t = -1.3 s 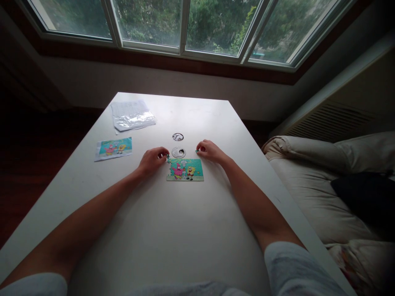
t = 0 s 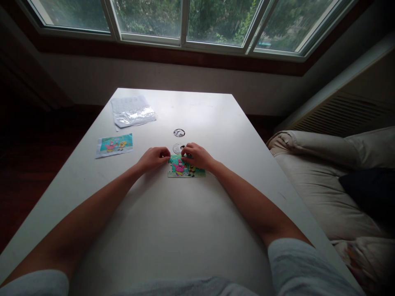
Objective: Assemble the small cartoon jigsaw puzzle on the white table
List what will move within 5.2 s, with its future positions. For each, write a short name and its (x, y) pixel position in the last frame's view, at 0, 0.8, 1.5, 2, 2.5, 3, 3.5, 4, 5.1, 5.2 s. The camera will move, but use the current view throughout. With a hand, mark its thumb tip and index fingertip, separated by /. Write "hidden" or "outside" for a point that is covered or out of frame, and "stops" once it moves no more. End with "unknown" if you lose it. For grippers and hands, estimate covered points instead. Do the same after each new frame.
small teal puzzle piece: (170, 158) (170, 159) (168, 156) (166, 151) stops
small teal puzzle piece: (196, 148) (196, 148) (196, 148) (196, 148) (193, 147) (194, 148) (194, 148) (194, 149) (189, 147) (185, 148)
left hand: (169, 158)/(169, 158) (168, 160)/(171, 161) (166, 155)/(170, 156) (164, 152)/(169, 150) (163, 152)/(164, 152) (162, 151)/(163, 151) (159, 149)/(164, 149) (159, 149)/(163, 149) (162, 151)/(166, 150) (164, 151)/(168, 151)
right hand: (183, 159)/(183, 157) (183, 159)/(183, 157) (183, 159)/(183, 157) (198, 146)/(196, 147) (196, 150)/(193, 148) (195, 150)/(194, 147) (195, 149)/(194, 148) (195, 149)/(196, 149) (190, 150)/(191, 148) (187, 150)/(187, 149)

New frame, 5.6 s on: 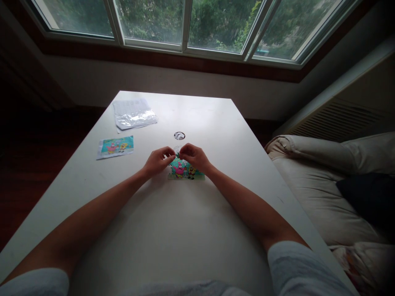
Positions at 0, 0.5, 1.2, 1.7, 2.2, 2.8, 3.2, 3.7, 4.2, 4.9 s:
small teal puzzle piece: (165, 153) (165, 153) (163, 152) (163, 153) (164, 157) (169, 161) (171, 162) (170, 162) (170, 163) hidden
small teal puzzle piece: (178, 155) (191, 148) (191, 148) (187, 150) (187, 150) hidden hidden hidden hidden hidden
left hand: (175, 156)/(174, 157) (161, 152)/(166, 149) (163, 154)/(165, 152) (163, 156)/(166, 154) (165, 160)/(164, 157) (172, 161)/(171, 161) (170, 162)/(172, 162) (169, 164)/(171, 164) stops
right hand: (179, 156)/(181, 155) (193, 149)/(191, 148) (192, 149)/(191, 150) (188, 152)/(187, 152) (188, 152)/(188, 153) (193, 146)/(192, 147) (192, 147)/(191, 148) (183, 162)/(183, 159) stops

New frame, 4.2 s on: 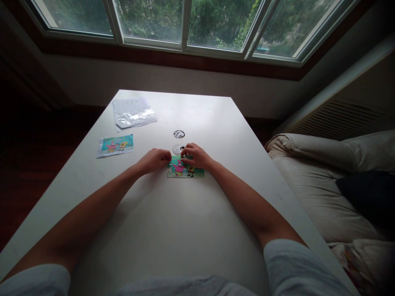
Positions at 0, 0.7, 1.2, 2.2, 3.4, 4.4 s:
cartoon jigsaw puzzle: (186, 167) (186, 167) (185, 166) (173, 170) (188, 168) (188, 168)
small teal puzzle piece: hidden hidden hidden (193, 146) (195, 146) (176, 158)
left hand: (168, 161)/(170, 163) (170, 163)/(170, 163) (170, 162)/(172, 157) (162, 151)/(164, 152) (172, 164)/(176, 163) (176, 159)/(174, 158)
right hand: (182, 161)/(182, 158) (182, 161)/(182, 157) (185, 170)/(184, 158) (178, 181)/(174, 164) (194, 148)/(195, 147) (180, 159)/(180, 159)

